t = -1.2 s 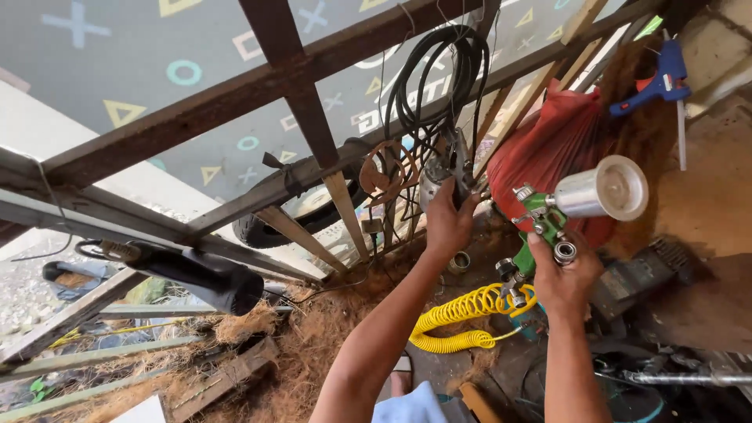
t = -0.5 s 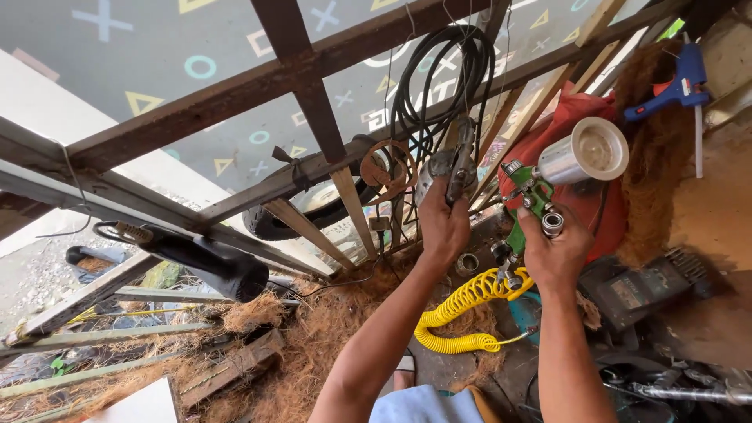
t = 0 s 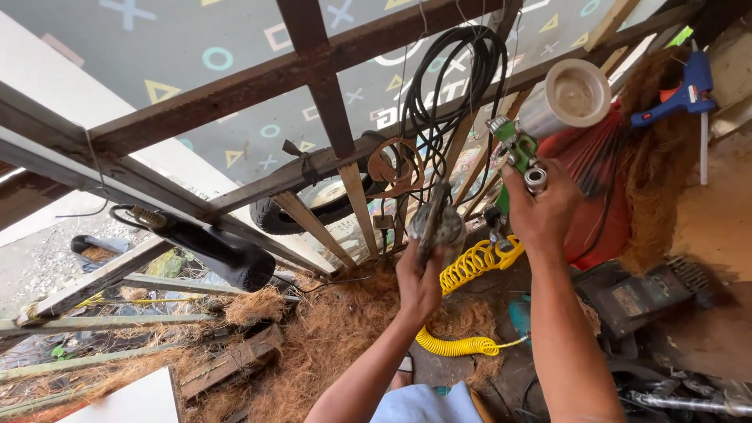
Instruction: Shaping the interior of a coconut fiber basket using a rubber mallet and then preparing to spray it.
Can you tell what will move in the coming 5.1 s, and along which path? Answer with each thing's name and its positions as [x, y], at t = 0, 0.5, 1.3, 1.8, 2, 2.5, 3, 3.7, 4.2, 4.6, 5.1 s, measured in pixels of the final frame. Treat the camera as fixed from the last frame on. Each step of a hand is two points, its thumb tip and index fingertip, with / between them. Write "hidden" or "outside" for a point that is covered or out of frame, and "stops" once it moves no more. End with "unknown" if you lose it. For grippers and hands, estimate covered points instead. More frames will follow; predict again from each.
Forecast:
green spray gun with silver cup: [535, 132] [501, 106] hidden hidden hidden hidden hidden hidden hidden hidden hidden
grey metal spray gun with canister: [435, 226] [360, 293] [190, 405] outside outside outside outside outside outside outside outside
yellow coiled air hose: [464, 273] [416, 287] [347, 367] outside outside outside outside outside outside outside outside
left hand: [439, 240]/[445, 233] [364, 321]/[362, 330] outside outside outside outside outside outside outside outside outside
right hand: [502, 168]/[517, 172] [482, 140]/[491, 148] [449, 237]/[462, 239] outside outside outside outside outside outside outside outside

